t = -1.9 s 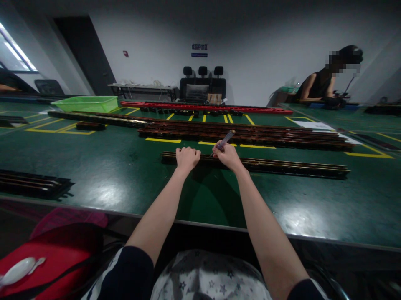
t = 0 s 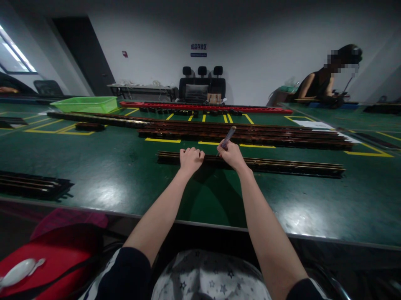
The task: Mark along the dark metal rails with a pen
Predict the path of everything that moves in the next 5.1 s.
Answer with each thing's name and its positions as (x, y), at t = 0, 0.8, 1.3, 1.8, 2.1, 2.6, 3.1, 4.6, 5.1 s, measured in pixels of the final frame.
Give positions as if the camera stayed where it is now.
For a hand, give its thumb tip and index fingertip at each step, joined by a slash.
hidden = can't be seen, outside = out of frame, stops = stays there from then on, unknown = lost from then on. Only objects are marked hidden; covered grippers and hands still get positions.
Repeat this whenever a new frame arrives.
bundle of dark metal rails: (248, 164) (242, 164) (241, 164) (239, 164) (237, 163) stops

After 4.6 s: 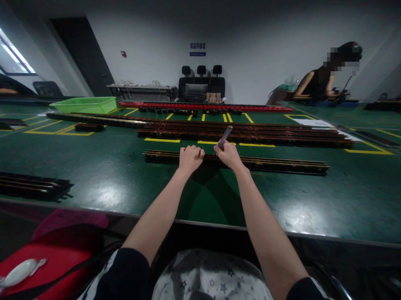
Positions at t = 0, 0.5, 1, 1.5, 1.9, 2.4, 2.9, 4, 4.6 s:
bundle of dark metal rails: (234, 162) (234, 162) (232, 162) (227, 160) stops

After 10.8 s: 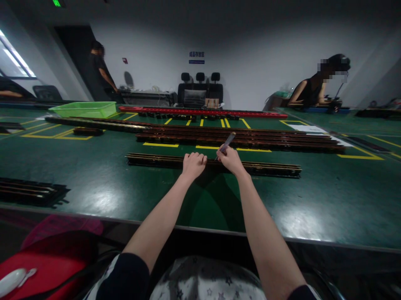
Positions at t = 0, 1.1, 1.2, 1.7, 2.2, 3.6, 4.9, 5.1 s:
bundle of dark metal rails: (213, 165) (206, 165) stops
left hand: (206, 156)/(203, 162) (205, 156)/(202, 163) (205, 156)/(202, 163) (206, 156)/(202, 163) (203, 155)/(200, 163) (197, 154)/(195, 162) stops

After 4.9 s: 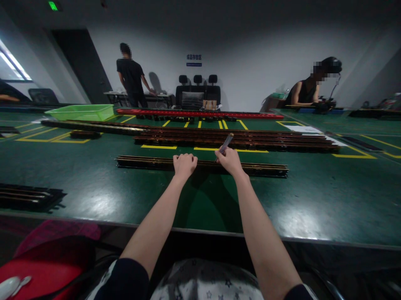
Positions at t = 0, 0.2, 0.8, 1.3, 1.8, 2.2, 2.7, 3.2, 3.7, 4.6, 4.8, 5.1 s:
bundle of dark metal rails: (202, 166) (202, 166) (201, 166) (201, 166) (198, 166) (194, 165) stops
left hand: (195, 156)/(194, 164) (195, 156)/(194, 164) (206, 158)/(203, 164) (205, 158)/(202, 164) (200, 157)/(198, 165) (196, 156)/(193, 164) (193, 156)/(192, 164) (194, 155)/(192, 164) (194, 156)/(192, 164) (198, 156)/(196, 164) (204, 158)/(203, 164) (205, 158)/(203, 164)

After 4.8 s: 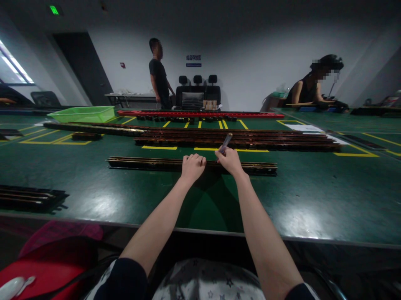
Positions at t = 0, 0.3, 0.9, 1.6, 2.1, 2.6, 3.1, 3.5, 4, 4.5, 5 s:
bundle of dark metal rails: (192, 166) (192, 165) (187, 165) (182, 165) stops
left hand: (204, 158)/(203, 164) (205, 158)/(204, 164) (200, 157)/(198, 163) (195, 156)/(193, 162) (195, 156)/(193, 162) (195, 156)/(193, 162) (195, 156)/(193, 162) (195, 156)/(194, 163) (196, 156)/(194, 162) (197, 156)/(195, 163) (203, 158)/(203, 163)

